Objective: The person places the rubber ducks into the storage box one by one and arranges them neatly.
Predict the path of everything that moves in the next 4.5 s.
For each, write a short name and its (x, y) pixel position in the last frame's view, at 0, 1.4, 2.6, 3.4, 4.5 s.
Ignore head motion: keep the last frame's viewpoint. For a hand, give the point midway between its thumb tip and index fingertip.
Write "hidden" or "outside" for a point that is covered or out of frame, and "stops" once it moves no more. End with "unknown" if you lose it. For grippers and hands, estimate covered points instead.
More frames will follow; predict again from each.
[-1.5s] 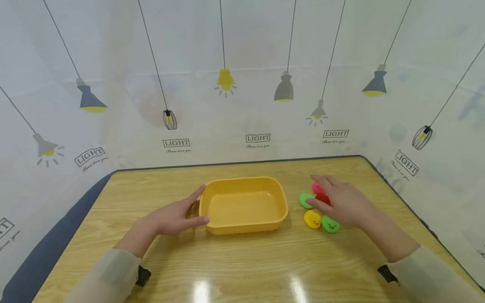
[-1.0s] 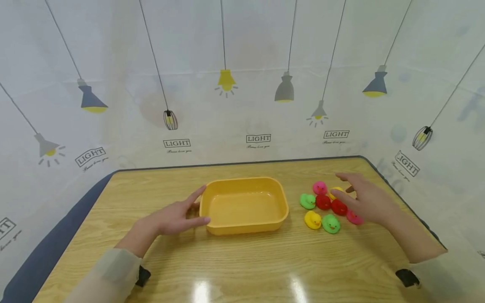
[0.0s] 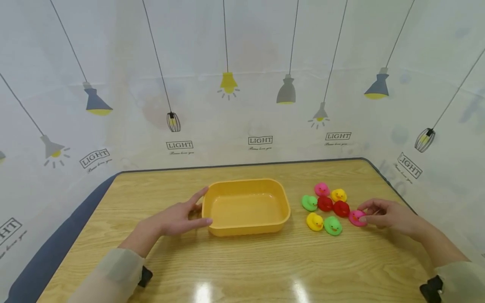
pink rubber duck: (358, 218) (358, 217) (300, 191) (258, 190) (221, 195)
right hand: (353, 211) (353, 213) (300, 190) (260, 189) (225, 194)

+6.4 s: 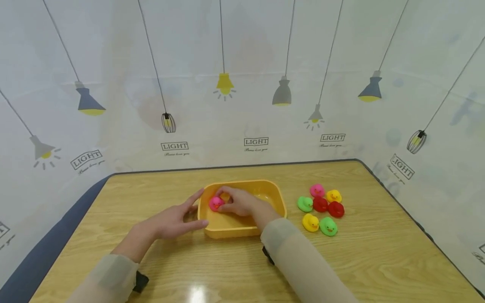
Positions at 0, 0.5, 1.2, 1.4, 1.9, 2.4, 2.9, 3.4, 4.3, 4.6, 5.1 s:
right hand: (218, 201) (218, 202) (218, 202) (218, 202) (218, 202) (218, 201) (219, 201) (221, 197) (286, 189) (318, 196) (340, 203)

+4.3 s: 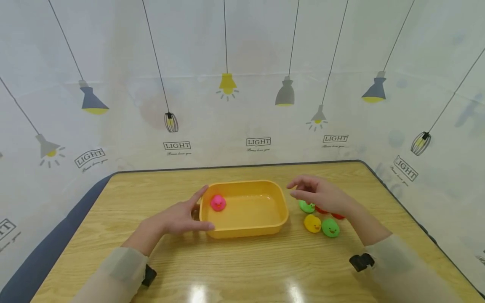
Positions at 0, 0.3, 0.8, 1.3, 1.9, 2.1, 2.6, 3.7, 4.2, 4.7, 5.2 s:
red rubber duck: (338, 215) (338, 215) (338, 215) (338, 215) (339, 212) (339, 212) (338, 211) (313, 197) (282, 192) (259, 192) (240, 195)
right hand: (288, 190) (320, 197) (342, 204) (337, 204) (337, 208) (337, 209) (336, 209) (311, 196) (283, 192) (262, 191) (243, 194)

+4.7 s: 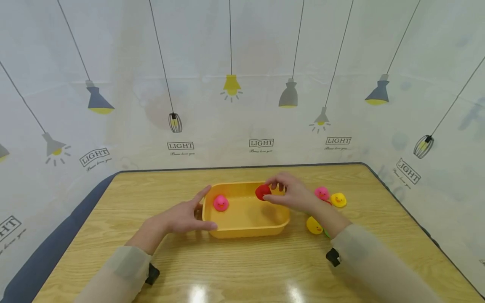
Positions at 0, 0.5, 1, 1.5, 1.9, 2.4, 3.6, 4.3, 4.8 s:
red rubber duck: (263, 193) (244, 195) (236, 203) stops
right hand: (264, 192) (246, 194) (237, 200) (237, 204) (237, 203) (237, 201) (237, 201) (237, 201) (242, 198)

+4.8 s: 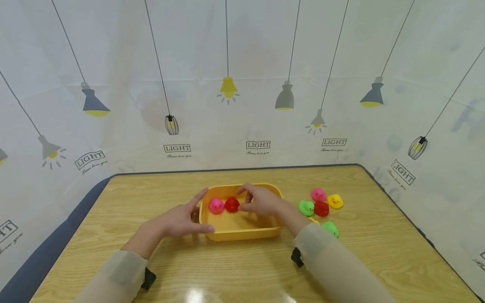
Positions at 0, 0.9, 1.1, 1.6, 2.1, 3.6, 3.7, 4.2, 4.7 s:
right hand: (239, 200) (294, 202) (309, 206) (337, 209) (343, 206) (330, 197) (330, 197) (331, 198) (331, 191)

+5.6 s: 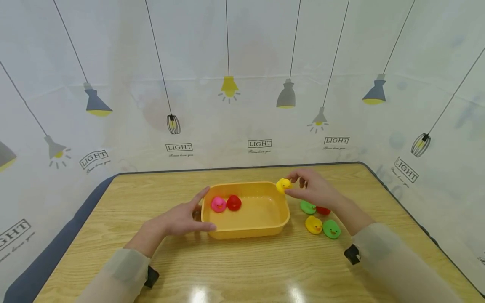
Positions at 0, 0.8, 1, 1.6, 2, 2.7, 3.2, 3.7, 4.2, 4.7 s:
yellow rubber duck: (283, 186) (254, 193) (252, 194) (249, 194) (248, 197) (250, 202) stops
right hand: (284, 186) (256, 191) (254, 192) (250, 192) (250, 194) (251, 199) stops

